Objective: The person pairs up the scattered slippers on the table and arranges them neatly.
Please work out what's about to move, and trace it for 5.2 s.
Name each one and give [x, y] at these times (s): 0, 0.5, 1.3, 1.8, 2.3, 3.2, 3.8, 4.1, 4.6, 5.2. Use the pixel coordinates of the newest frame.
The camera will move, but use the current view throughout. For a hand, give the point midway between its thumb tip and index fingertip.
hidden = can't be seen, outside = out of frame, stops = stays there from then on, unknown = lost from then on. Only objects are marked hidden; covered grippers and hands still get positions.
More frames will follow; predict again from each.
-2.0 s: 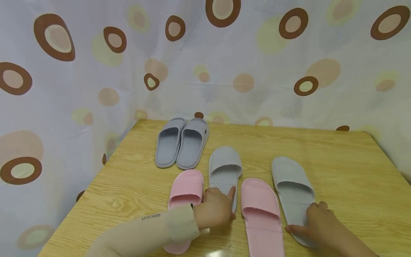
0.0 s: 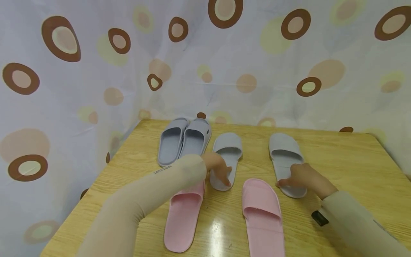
light gray slipper: [226, 161] [225, 160] [226, 157] [225, 152] [223, 149] [222, 145] stops
light gray slipper: [288, 164] [284, 160] [277, 156] [268, 151] [261, 149] [252, 148] stops
left hand: [235, 174] [238, 172] [237, 166] [237, 159] [235, 155] [234, 151] [234, 150] [232, 150] [234, 155] [233, 158]
right hand: [287, 180] [283, 175] [275, 169] [265, 165] [257, 164] [249, 161] [248, 160] [252, 159] [266, 162] [277, 167]

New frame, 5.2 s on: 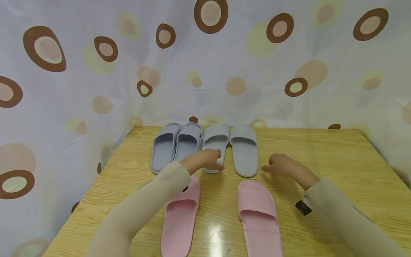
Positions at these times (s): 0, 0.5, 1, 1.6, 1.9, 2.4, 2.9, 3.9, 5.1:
pink slipper: [180, 213] [180, 213] [180, 213] [180, 213] [180, 213] [180, 213] [181, 214] [182, 214] [196, 215]
pink slipper: [259, 226] [259, 226] [259, 226] [259, 226] [259, 226] [259, 226] [260, 227] [262, 225] [276, 225]
left hand: [226, 160] [220, 160] [211, 165] [200, 179] [198, 185] [196, 198] [195, 203] [197, 204] [209, 206]
right hand: [269, 167] [270, 169] [272, 177] [269, 194] [263, 202] [257, 206] [254, 210] [259, 212] [277, 212]

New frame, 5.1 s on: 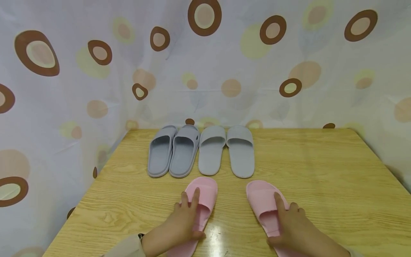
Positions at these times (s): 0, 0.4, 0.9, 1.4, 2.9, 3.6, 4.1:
pink slipper: [194, 218] [204, 216] [217, 217] [231, 218] [260, 214] [268, 205] [271, 199]
pink slipper: [274, 225] [281, 223] [286, 220] [294, 219] [311, 213] [314, 209] [315, 207]
left hand: [206, 208] [216, 208] [227, 211] [241, 214] [273, 208] [280, 198] [282, 189]
right hand: [274, 212] [280, 210] [285, 208] [293, 206] [308, 202] [311, 198] [312, 196]

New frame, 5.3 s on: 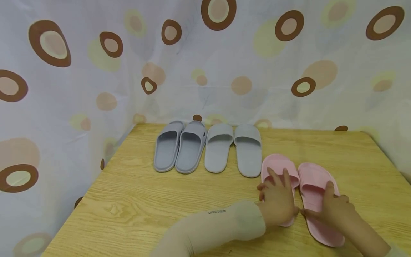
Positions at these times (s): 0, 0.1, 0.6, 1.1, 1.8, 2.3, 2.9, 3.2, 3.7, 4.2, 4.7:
pink slipper: [281, 189] [280, 189] [281, 189] [281, 184] [281, 176] [281, 172] [281, 167] [281, 165] [280, 162] [279, 158] [278, 155]
pink slipper: [320, 202] [320, 202] [320, 201] [319, 194] [318, 185] [318, 184] [317, 178] [316, 175] [314, 171] [313, 165] [312, 161]
left hand: [294, 186] [295, 189] [295, 196] [298, 190] [298, 181] [293, 183] [291, 180] [289, 179] [290, 182] [291, 179] [290, 175]
right hand: [317, 194] [317, 197] [316, 203] [315, 195] [314, 187] [316, 189] [315, 187] [315, 186] [314, 187] [313, 182] [313, 177]

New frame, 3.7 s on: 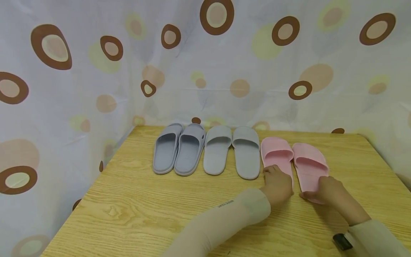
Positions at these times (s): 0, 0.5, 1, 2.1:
pink slipper: [311, 172] [310, 166] [309, 163] hidden
right hand: [311, 188] [310, 183] [310, 178] unknown

